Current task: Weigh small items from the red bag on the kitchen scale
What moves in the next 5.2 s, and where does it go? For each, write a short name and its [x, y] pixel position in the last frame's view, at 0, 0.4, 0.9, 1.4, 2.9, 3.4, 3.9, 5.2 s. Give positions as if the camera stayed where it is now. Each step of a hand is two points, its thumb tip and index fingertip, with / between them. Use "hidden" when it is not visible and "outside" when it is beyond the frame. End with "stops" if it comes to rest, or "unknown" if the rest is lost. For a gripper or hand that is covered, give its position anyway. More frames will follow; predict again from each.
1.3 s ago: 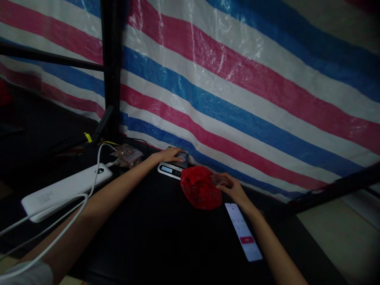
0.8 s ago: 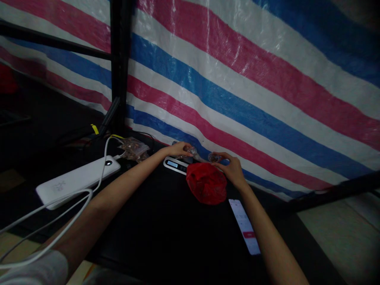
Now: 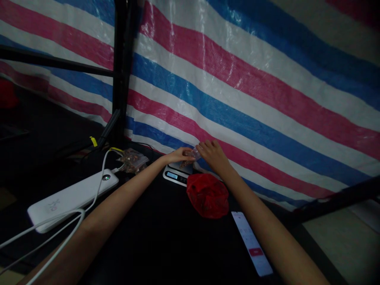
red plastic bag: [208, 196] [208, 196] [208, 194] [224, 198] [224, 198] [224, 198] [224, 198] [226, 201]
small clear plastic cup: [198, 151] [217, 174] [212, 202] [197, 226] [190, 224] stops
small clear zip bag of brown pieces: [188, 158] [187, 160] [186, 165] [190, 164] [188, 150] [189, 151] [186, 159] [182, 163]
left hand: [195, 160]/[197, 155] [190, 167]/[190, 156] [202, 210]/[205, 205] [197, 175]/[199, 158] [193, 154]/[197, 146] [194, 156]/[197, 148] [190, 164]/[191, 156] [202, 209]/[205, 208]
right hand: [203, 151]/[198, 149] [216, 178]/[213, 169] [213, 206]/[210, 194] [197, 236]/[194, 217] [194, 186]/[187, 183] [206, 196]/[196, 187] [215, 195]/[211, 194] [217, 204]/[215, 203]

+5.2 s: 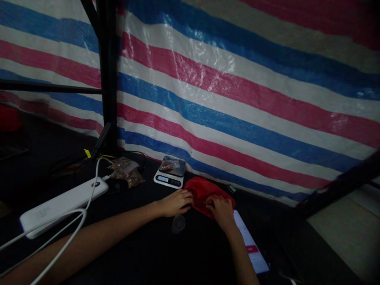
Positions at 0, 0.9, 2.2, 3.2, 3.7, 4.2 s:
small clear zip bag of brown pieces: [170, 165] [175, 164] [185, 199] stops
left hand: [191, 209]/[194, 207] [178, 163]/[178, 163] [185, 185]/[186, 187] [187, 187]/[189, 189] [189, 188]/[189, 191] [187, 187]/[188, 188]
right hand: [209, 203]/[207, 203] [206, 197]/[203, 195] [195, 196]/[194, 197] [193, 195]/[191, 193] stops

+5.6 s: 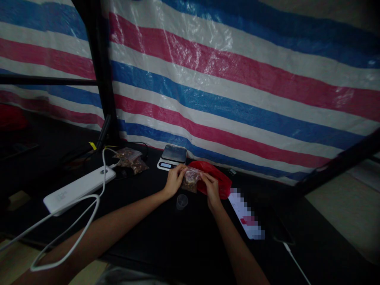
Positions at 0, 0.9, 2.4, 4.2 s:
left hand: [187, 168]/[188, 171] [191, 173]/[193, 174] [191, 175]/[194, 176] unknown
right hand: [201, 174]/[198, 171] [198, 175]/[197, 175] [196, 176]/[196, 176] [210, 182]/[210, 178]

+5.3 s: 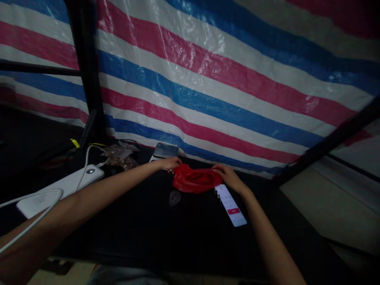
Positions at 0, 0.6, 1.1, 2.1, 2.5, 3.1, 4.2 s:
red plastic bag: [196, 179] [199, 185] [200, 187] [197, 187] [196, 187] [200, 183] [194, 170]
left hand: [180, 167]/[183, 169] [208, 176]/[202, 177] [207, 180]/[206, 182] [202, 181]/[199, 183] [201, 179]/[199, 181] [195, 179]/[192, 171] [200, 186]/[203, 187]
right hand: [214, 169]/[210, 172] [206, 172]/[206, 177] [204, 174]/[206, 177] [205, 182]/[203, 182] [203, 182]/[198, 178] [219, 179]/[212, 181] [199, 173]/[194, 168]

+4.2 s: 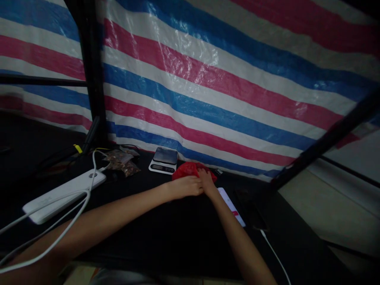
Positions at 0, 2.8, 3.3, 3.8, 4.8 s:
red plastic bag: [192, 173] [197, 178] stops
left hand: [198, 189]/[201, 191] [190, 174]/[190, 174] unknown
right hand: [198, 177]/[192, 172] [205, 187]/[196, 171] [209, 185]/[196, 170] unknown

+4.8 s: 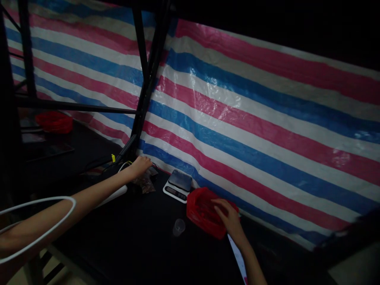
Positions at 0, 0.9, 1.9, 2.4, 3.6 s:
small clear zip bag of brown pieces: [143, 174] [221, 197] [220, 183] [227, 184] [227, 190]
left hand: [145, 165]/[147, 167] [217, 184]/[218, 187] [218, 184]/[214, 188] [234, 186]/[229, 189] [222, 185]/[221, 190]
right hand: [215, 206]/[211, 203] [232, 202]/[209, 192] [226, 184]/[222, 183] [233, 185]/[230, 179] [233, 187]/[229, 188]

